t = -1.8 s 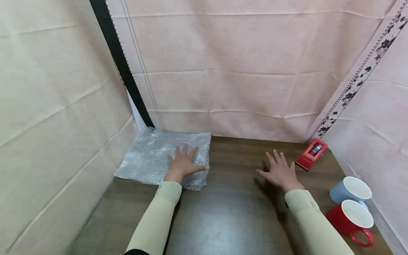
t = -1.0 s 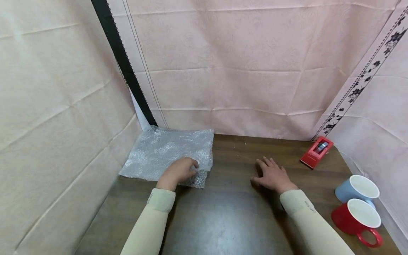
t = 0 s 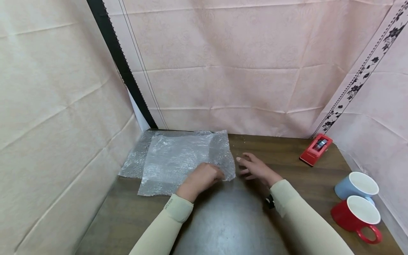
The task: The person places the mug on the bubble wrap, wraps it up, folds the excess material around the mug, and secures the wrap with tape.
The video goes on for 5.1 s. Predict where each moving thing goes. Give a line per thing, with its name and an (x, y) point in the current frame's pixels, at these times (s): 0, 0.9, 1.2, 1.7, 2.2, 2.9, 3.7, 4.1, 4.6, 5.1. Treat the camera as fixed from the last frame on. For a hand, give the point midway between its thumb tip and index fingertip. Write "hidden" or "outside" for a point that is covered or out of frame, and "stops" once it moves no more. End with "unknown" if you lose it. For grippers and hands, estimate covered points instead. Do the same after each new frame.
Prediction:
clear bubble wrap sheet: (186, 161) (216, 161) (225, 160) (240, 160) (242, 161) (244, 161) stops
light blue mug: (356, 187) (356, 187) (356, 187) (356, 187) (356, 187) (356, 187) (356, 187) (356, 187) (349, 178) (342, 171)
left hand: (222, 181) (179, 159) (166, 163) (165, 167) (166, 167) unknown
right hand: (238, 157) (256, 163) (266, 164) (278, 163) unknown

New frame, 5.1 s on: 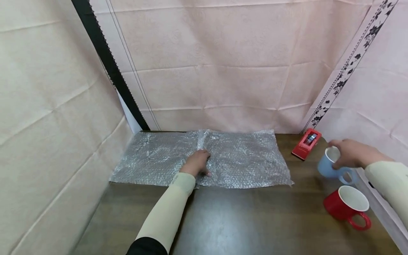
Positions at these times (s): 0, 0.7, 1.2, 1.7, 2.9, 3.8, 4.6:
light blue mug: (332, 163) (249, 147) (239, 149) stops
left hand: (209, 164) (209, 164) (209, 164) (209, 164) (209, 164) (210, 164) (198, 160)
right hand: (330, 158) (248, 140) (237, 144) (260, 131) (250, 136) (238, 141) (237, 142)

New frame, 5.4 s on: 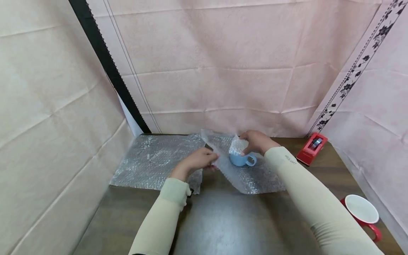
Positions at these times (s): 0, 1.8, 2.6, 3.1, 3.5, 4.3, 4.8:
left hand: (214, 160) (234, 146) (234, 155) (236, 157) (232, 150) (211, 155) (205, 150)

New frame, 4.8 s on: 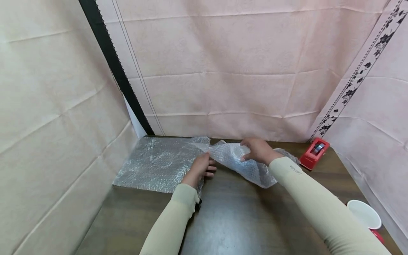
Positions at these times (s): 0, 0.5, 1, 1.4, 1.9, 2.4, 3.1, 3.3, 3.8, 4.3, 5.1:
clear bubble wrap sheet: (245, 162) (245, 162) (249, 162) (251, 162) (252, 163) (249, 162) (248, 160) (249, 158) (251, 155) (248, 159) (239, 159)
left hand: (208, 152) (214, 154) (232, 154) (242, 153) (239, 156) (236, 152) (240, 159) (241, 160) (241, 160) (243, 159) (239, 153)
right hand: (240, 153) (240, 152) (238, 152) (240, 149) (243, 152) (242, 155) (243, 145) unknown

